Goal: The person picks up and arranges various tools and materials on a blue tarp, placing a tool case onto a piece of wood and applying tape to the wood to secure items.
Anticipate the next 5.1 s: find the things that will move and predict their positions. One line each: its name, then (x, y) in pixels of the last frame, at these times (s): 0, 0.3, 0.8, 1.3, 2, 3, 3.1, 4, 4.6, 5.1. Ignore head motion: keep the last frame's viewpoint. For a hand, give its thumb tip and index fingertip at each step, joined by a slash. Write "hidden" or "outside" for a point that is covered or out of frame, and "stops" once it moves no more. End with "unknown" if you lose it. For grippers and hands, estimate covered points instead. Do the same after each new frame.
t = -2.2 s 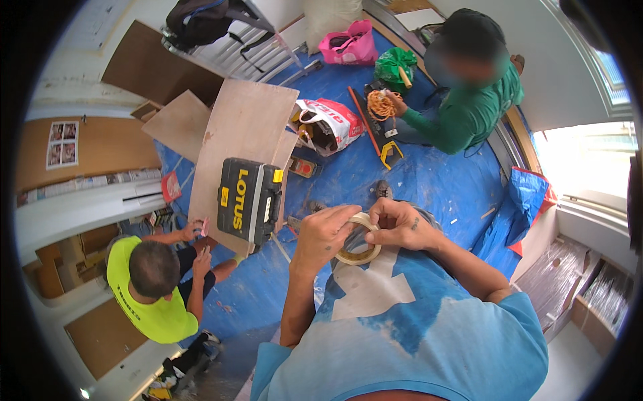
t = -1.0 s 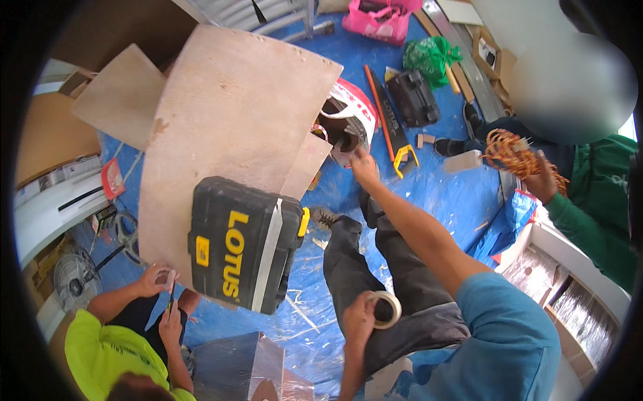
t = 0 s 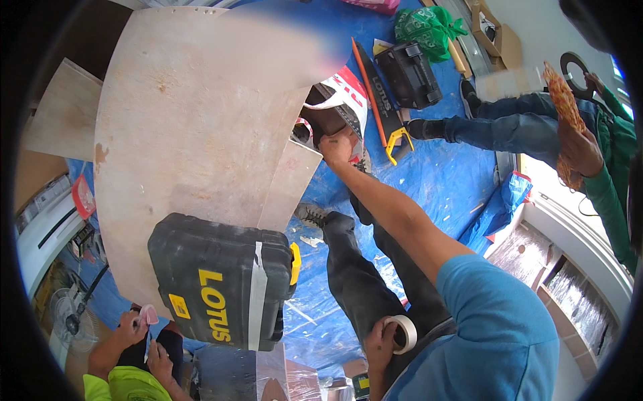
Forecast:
masking tape roll: (400, 334) (405, 341) (390, 346) (398, 386) hidden hidden hidden outside outside outside
brown edge banding roll: (335, 124) (331, 130) (375, 173) (505, 116) (541, 97) hidden hidden hidden hidden hidden
left hand: (394, 325)/(392, 319) (399, 330)/(395, 324) (382, 340)/(373, 331) (388, 385)/(386, 370) unknown
right hand: (331, 135)/(347, 125) (334, 148)/(357, 136) (394, 185)/(403, 166) (511, 145)/(501, 143) (559, 117)/(550, 102) unknown

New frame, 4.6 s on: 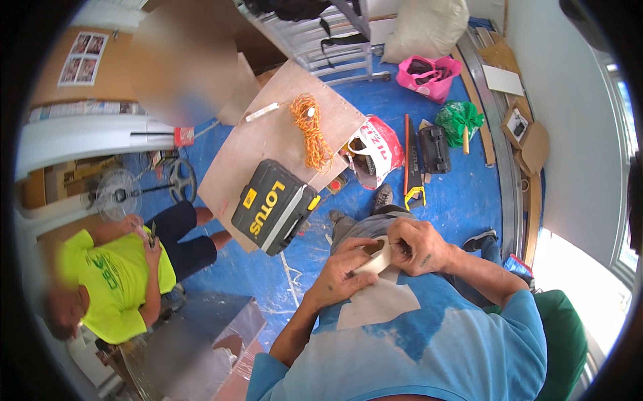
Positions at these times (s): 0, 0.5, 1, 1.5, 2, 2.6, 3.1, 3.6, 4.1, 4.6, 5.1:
masking tape roll: (372, 261) (363, 251) (364, 242) (350, 261) (304, 317) (266, 287) (263, 275) (260, 268) (262, 263) hidden hidden
left hand: (380, 278)/(377, 263) (375, 272)/(365, 260) (369, 259)/(356, 252) (349, 276)/(339, 247) (310, 321)/(302, 306) (270, 290)/(270, 284) (265, 272)/(263, 273) (263, 263)/(258, 265) (266, 259)/(262, 261) (267, 255)/(264, 260) (271, 254)/(271, 261)
right hand: (399, 247)/(399, 242) (383, 245)/(380, 238) (387, 243)/(390, 236) (374, 244)/(376, 242) (341, 278)/(351, 276) (334, 192)/(338, 191) (320, 188)/(324, 186) (316, 185)/(320, 183) (321, 180)/(324, 178) (324, 174)/(330, 173) (326, 169)/(331, 169)

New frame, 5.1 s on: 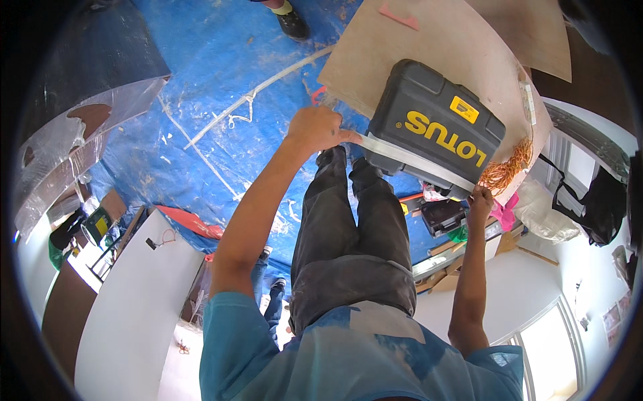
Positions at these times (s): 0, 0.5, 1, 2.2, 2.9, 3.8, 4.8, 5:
masking tape roll: hidden hidden hidden hidden (325, 112) (358, 173) hidden hidden
dark metal snips: hidden (431, 36) (431, 36) (431, 36) (485, 184) (413, 184) (429, 185) (429, 181)
left hand: (361, 141)/(330, 130) (360, 141)/(327, 130) (353, 138)/(328, 126) (323, 125)/(328, 120) (323, 120)/(329, 100) (363, 175)/(372, 167) (422, 174)/(449, 160) (421, 170)/(450, 160)
right hand: (479, 184)/(477, 185) (479, 183)/(477, 186) (471, 185)/(469, 186) (459, 178)/(470, 168) (471, 192)/(492, 185) (416, 174)/(416, 168) (447, 184)/(445, 175) (446, 182)/(445, 173)

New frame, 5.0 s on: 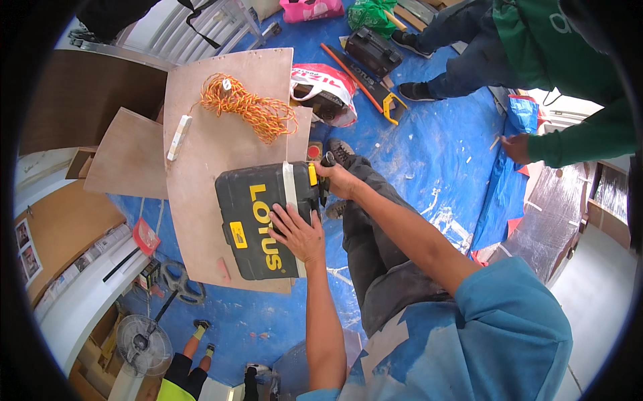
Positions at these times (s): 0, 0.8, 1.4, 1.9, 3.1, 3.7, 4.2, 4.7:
dark metal snips: (325, 175) (332, 175) (338, 175) (341, 190) (354, 154) hidden hidden hidden
left hand: (314, 213)/(287, 205) (315, 219)/(303, 211) (319, 212)/(312, 210) (317, 224)/(316, 209) (316, 202)/(317, 186) (317, 200)/(318, 191) (320, 236)/(293, 231) (315, 180)/(291, 171)
right hand: (314, 164)/(308, 168) (317, 159)/(313, 164) (326, 171)/(324, 167) (335, 175)/(330, 162) (346, 150)/(348, 150) (379, 140)/(378, 137) (322, 163)/(318, 176) (316, 170)/(311, 171)

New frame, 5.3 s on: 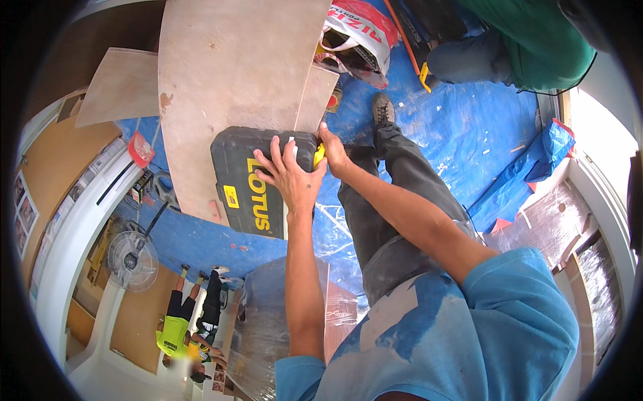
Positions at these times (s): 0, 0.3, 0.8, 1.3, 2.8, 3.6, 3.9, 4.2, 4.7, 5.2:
masking tape roll: hidden hidden hidden hidden hidden (189, 230) (189, 230) (191, 226) (177, 226) (203, 210)
black Lotus tool case: (265, 182) (270, 180) (288, 183) (294, 169) (249, 193) (243, 211) (236, 219) (241, 213) (240, 212) (268, 200)
left hand: (321, 161)/(292, 143) (319, 160)/(289, 140) (234, 187)/(232, 187) (273, 237)/(258, 240) (220, 249)/(222, 239) (236, 237)/(242, 232) (219, 232)/(210, 225) (216, 218)/(205, 208) (199, 211)/(187, 210) (230, 202)/(223, 197)
right hand: (322, 122)/(307, 137) (328, 121)/(312, 139) (345, 136)/(322, 147) (363, 140)/(344, 139) (293, 239)/(290, 241) (262, 222)/(256, 200) (268, 218)/(269, 197) (277, 216)/(293, 197) (305, 242)/(311, 233) (286, 226)/(290, 215)

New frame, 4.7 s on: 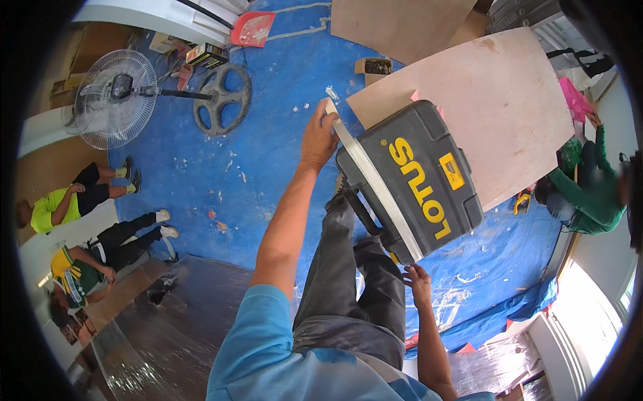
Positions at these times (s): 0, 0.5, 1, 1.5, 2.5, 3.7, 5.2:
masking tape roll: (330, 111) (359, 138) hidden hidden (379, 230) (389, 248) (414, 293)
black Lotus tool case: (410, 182) (412, 199) (394, 190) stops
left hand: (337, 135)/(337, 116) (369, 164)/(364, 153) (339, 174)/(340, 166) (317, 161)/(300, 138) unknown
right hand: (410, 268)/(411, 263) (372, 240)/(381, 233) (364, 252)/(368, 233) (380, 209)/(377, 205) (374, 221)/(374, 215) (378, 237)/(380, 226) (395, 278)/(388, 266)

